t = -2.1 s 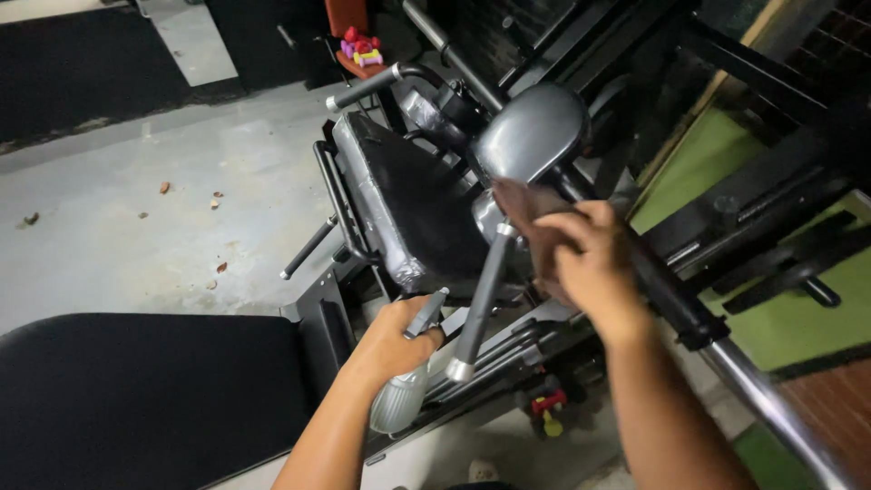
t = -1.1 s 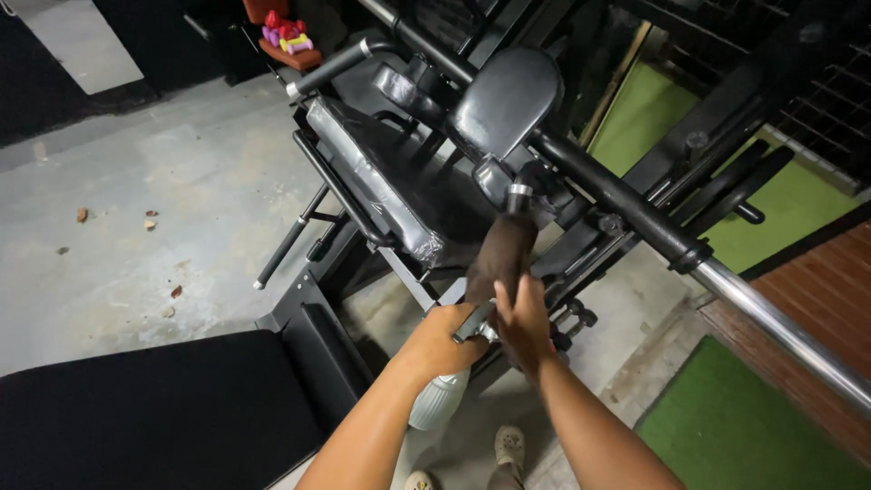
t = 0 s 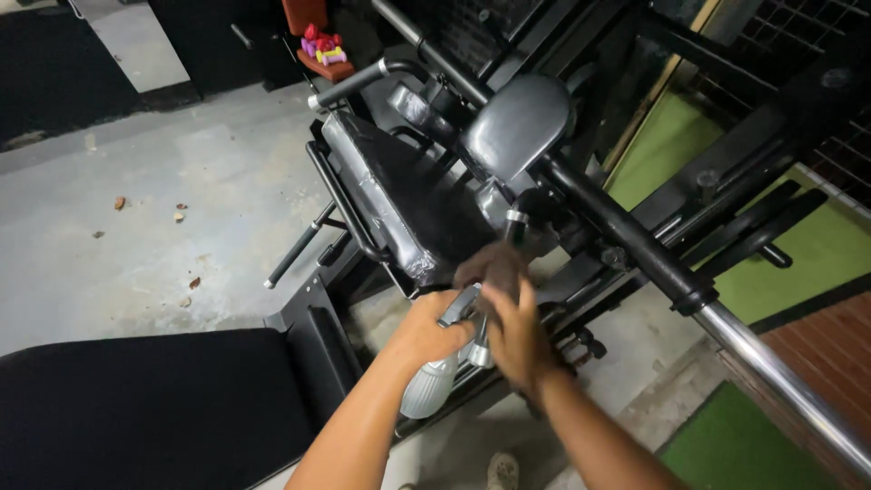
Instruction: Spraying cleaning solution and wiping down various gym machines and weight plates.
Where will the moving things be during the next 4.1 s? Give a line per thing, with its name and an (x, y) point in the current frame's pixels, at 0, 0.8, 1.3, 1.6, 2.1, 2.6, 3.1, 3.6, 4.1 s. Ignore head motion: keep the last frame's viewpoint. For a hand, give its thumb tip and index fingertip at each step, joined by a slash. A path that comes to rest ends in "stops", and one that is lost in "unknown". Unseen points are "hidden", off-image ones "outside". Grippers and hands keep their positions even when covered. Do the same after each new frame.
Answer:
translucent spray bottle: (435, 365) (447, 339) (413, 376) (400, 392) (350, 396) (338, 409) (374, 411) (411, 434) (363, 442)
brown cleaning cloth: (495, 276) (501, 226) (476, 286) (466, 357) (447, 232) (423, 358) (490, 291) (432, 284) (465, 351)
left hand: (470, 326)/(474, 309) (476, 295)/(475, 273) (444, 333)/(450, 301) (434, 353)/(439, 310) (387, 359)/(398, 325) (385, 368)/(388, 350) (409, 362)/(415, 344) (434, 374)/(433, 352) (375, 381)/(370, 361)
right hand: (496, 318)/(490, 284) (499, 260)/(509, 223) (463, 330)/(458, 302) (462, 392)/(452, 365) (439, 281)/(442, 247) (427, 402)/(407, 379) (514, 278)/(509, 278) (477, 255)/(425, 255) (475, 303)/(458, 312)

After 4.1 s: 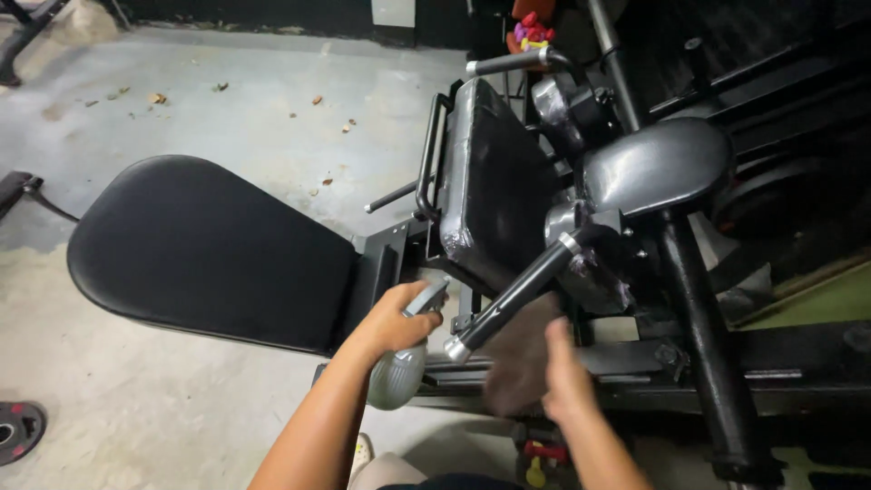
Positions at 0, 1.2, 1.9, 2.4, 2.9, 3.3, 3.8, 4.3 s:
translucent spray bottle: (400, 357) (476, 212) (568, 171) (583, 157) (593, 166) (544, 153) (521, 179) (533, 174)
brown cleaning cloth: (520, 357) (555, 207) (619, 174) (606, 175) (556, 211) (632, 127) (616, 132) (590, 188)
left hand: (438, 319)/(443, 303) (528, 187)/(539, 177) (619, 139)/(608, 124) (635, 133)/(634, 125) (641, 148)/(630, 140) (582, 127)/(581, 115) (546, 151)/(549, 133) (561, 152)/(569, 132)
right hand: (557, 322)/(535, 322) (571, 208)/(560, 187) (607, 204)/(599, 187) (582, 183)/(580, 169) (571, 200)/(569, 173) (606, 156)/(615, 139) (608, 149)/(603, 138) (620, 195)/(596, 192)

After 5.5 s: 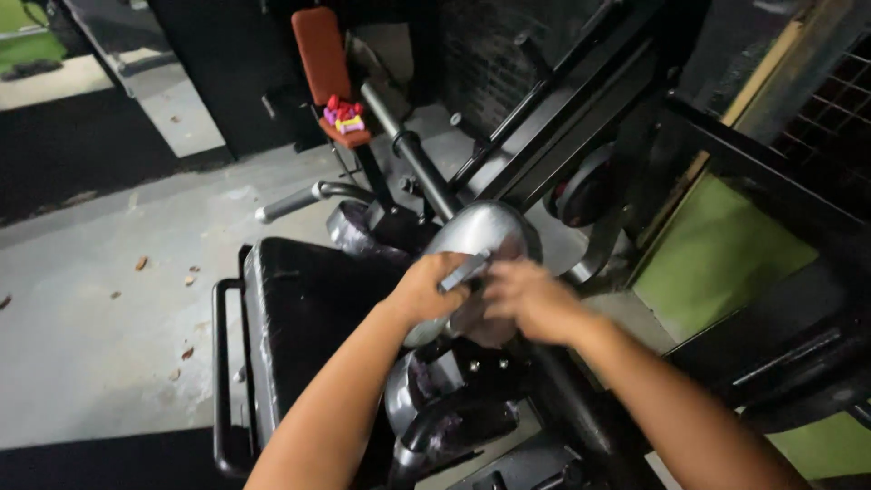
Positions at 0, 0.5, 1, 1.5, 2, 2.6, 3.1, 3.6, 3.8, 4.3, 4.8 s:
translucent spray bottle: (434, 313) (435, 313) (426, 313) (419, 319) (382, 326) (301, 372) (279, 472) outside outside outside outside
brown cleaning cloth: (490, 299) (482, 323) (475, 319) (498, 228) (437, 242) (343, 291) (329, 333) (288, 296) (302, 323) (360, 429) (387, 468)
left hand: (462, 290)/(475, 262) (465, 294)/(475, 261) (455, 295)/(467, 257) (443, 291)/(444, 257) (388, 295)/(383, 268) (298, 319)/(293, 292) (285, 417)/(283, 382) (280, 454)/(286, 415) (288, 459)/(294, 431) outside/(303, 482) outside
right hand: (521, 313)/(492, 309) (501, 332)/(496, 313) (490, 322)/(490, 303) (487, 263)/(498, 217) (439, 260)/(441, 250) (354, 307)/(342, 263) (373, 344)/(332, 323) (319, 330)/(286, 317) (331, 346)/(304, 335) (392, 435)/(357, 416) outside/(371, 486)

